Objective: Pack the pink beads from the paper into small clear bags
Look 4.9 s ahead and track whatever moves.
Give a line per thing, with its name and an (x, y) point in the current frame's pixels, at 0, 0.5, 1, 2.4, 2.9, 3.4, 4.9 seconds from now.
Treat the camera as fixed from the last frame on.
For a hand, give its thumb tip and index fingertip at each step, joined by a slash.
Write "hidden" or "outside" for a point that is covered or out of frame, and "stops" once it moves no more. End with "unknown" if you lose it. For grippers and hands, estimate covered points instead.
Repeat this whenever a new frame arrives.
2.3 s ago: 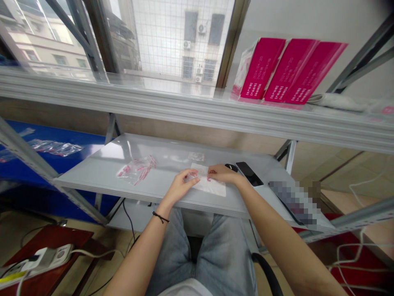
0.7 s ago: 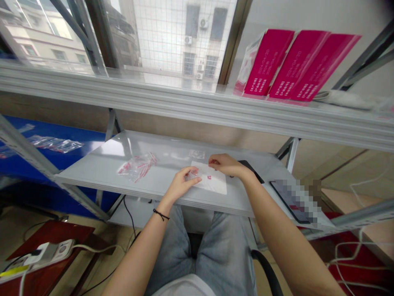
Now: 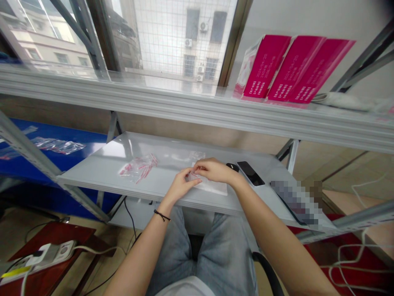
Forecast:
small clear zip bag: (193, 177) (194, 176) (193, 190) (207, 221) (209, 221) (210, 220) (206, 225)
left hand: (200, 180)/(199, 171) (199, 179)/(197, 171) (189, 184)/(191, 178) (203, 208)/(206, 214) (206, 213)/(208, 218) stops
right hand: (198, 171)/(194, 173) (197, 178)/(195, 175) (202, 193)/(199, 197) (208, 212)/(206, 216) (212, 215)/(211, 219) stops

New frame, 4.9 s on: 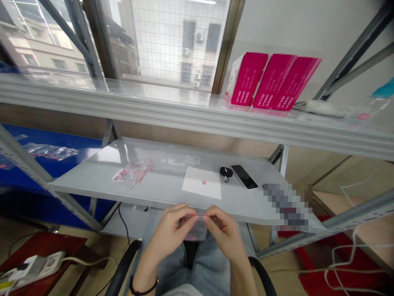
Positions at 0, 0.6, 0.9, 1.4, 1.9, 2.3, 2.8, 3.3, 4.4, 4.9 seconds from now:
small clear zip bag: (198, 229) (196, 227) (197, 230) (197, 229) (198, 230) (197, 233) (190, 220) (147, 170) (144, 168) (144, 168)
left hand: (197, 217)/(198, 222) (196, 217)/(196, 219) (195, 217)/(195, 222) (195, 219)/(197, 225) (198, 221)/(199, 229) (198, 225)/(198, 235) (185, 206)/(187, 214) (148, 161)/(150, 166) (194, 163)/(195, 159) (198, 163)/(197, 160)
right hand: (205, 218)/(204, 224) (204, 217)/(203, 221) (203, 219)/(203, 226) (203, 221)/(202, 226) (200, 223)/(200, 230) (199, 225)/(200, 232) (196, 218)/(200, 230) (212, 214)/(214, 228) (215, 181)/(212, 181) (218, 184)/(215, 184)

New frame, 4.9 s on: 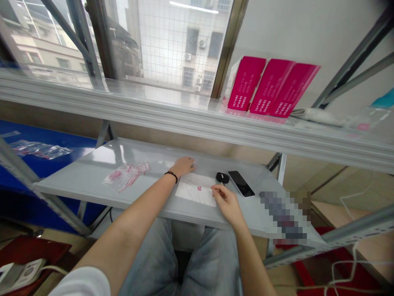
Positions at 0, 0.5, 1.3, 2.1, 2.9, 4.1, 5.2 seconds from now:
small clear zip bag: (190, 165) (191, 164) (190, 235) (187, 233) (183, 227) (186, 240) (187, 236)
left hand: (195, 168)/(193, 164) (192, 164)/(192, 166) (189, 239)/(192, 219) (185, 222)/(187, 227) (184, 228)/(185, 221) (196, 264)/(199, 226) (191, 252)/(195, 219)
right hand: (213, 190)/(210, 190) (211, 191)/(209, 191) (201, 219)/(196, 221) (197, 229)/(192, 223) (189, 231)/(184, 234) (200, 249)/(191, 252) (198, 248)/(186, 226)

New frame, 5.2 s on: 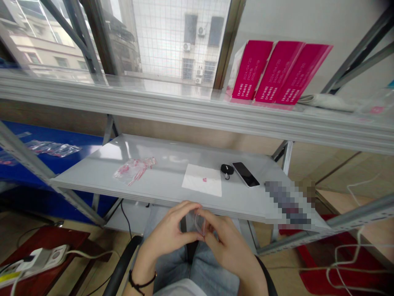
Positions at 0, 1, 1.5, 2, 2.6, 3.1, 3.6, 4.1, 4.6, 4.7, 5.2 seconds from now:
small clear zip bag: (196, 223) (187, 217) (184, 175) (194, 176) stops
left hand: (200, 237)/(203, 208) (193, 232)/(193, 208) (189, 185)/(188, 171) (199, 186)/(202, 176) (200, 186)/(203, 177) stops
right hand: (207, 233)/(194, 214) (214, 204)/(208, 196) (207, 180)/(203, 177) (206, 180)/(204, 182) (207, 180)/(204, 183) (206, 181)/(202, 183) (207, 181)/(206, 184) (208, 182)/(206, 184) (207, 182)/(205, 185) (207, 182)/(204, 184) (208, 183)/(209, 186)

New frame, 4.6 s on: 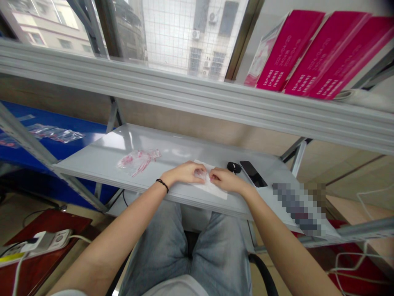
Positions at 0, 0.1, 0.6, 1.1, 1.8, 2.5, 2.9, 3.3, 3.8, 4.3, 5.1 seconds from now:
small clear zip bag: (201, 174) (201, 174) (201, 174) (203, 174) (203, 172) (207, 186) (206, 184) (195, 175) stops
pink bead: hidden hidden hidden (214, 179) (218, 169) (212, 180) hidden hidden hidden hidden hidden
left hand: (205, 183)/(208, 176) (205, 183)/(208, 176) (205, 183)/(207, 176) (206, 182)/(208, 174) (210, 180)/(212, 170) (218, 194)/(217, 178) (213, 189)/(212, 177) (201, 181)/(200, 169) stops
right hand: (213, 179)/(211, 181) (213, 179)/(210, 181) (214, 180)/(214, 183) (215, 179)/(214, 183) (219, 171)/(217, 174) (215, 182)/(211, 185) (219, 173)/(211, 175) (214, 180)/(208, 181) (214, 180)/(211, 183) stops

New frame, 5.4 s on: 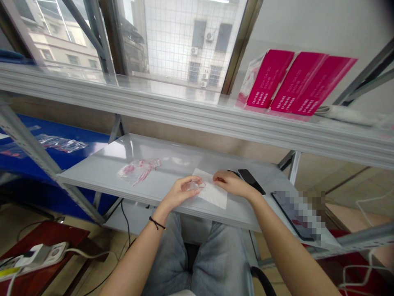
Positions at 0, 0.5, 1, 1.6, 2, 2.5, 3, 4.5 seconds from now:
small clear zip bag: (195, 186) (201, 186) (201, 183) (201, 213) (197, 230) (199, 227) (206, 237) (215, 263)
pink bead: (214, 180) (204, 179) hidden hidden hidden hidden hidden hidden
left hand: (200, 192)/(201, 180) (209, 191)/(209, 177) (209, 185)/(206, 173) (209, 216)/(202, 196) (189, 214)/(192, 212) (190, 215)/(191, 213) (204, 225)/(206, 232) (215, 250)/(216, 249)
right hand: (216, 181)/(214, 184) (208, 180)/(202, 182) (214, 175)/(212, 173) (213, 214)/(209, 213) (211, 220)/(208, 215) (210, 215)/(208, 217) (207, 226)/(205, 227) (225, 245)/(225, 255)

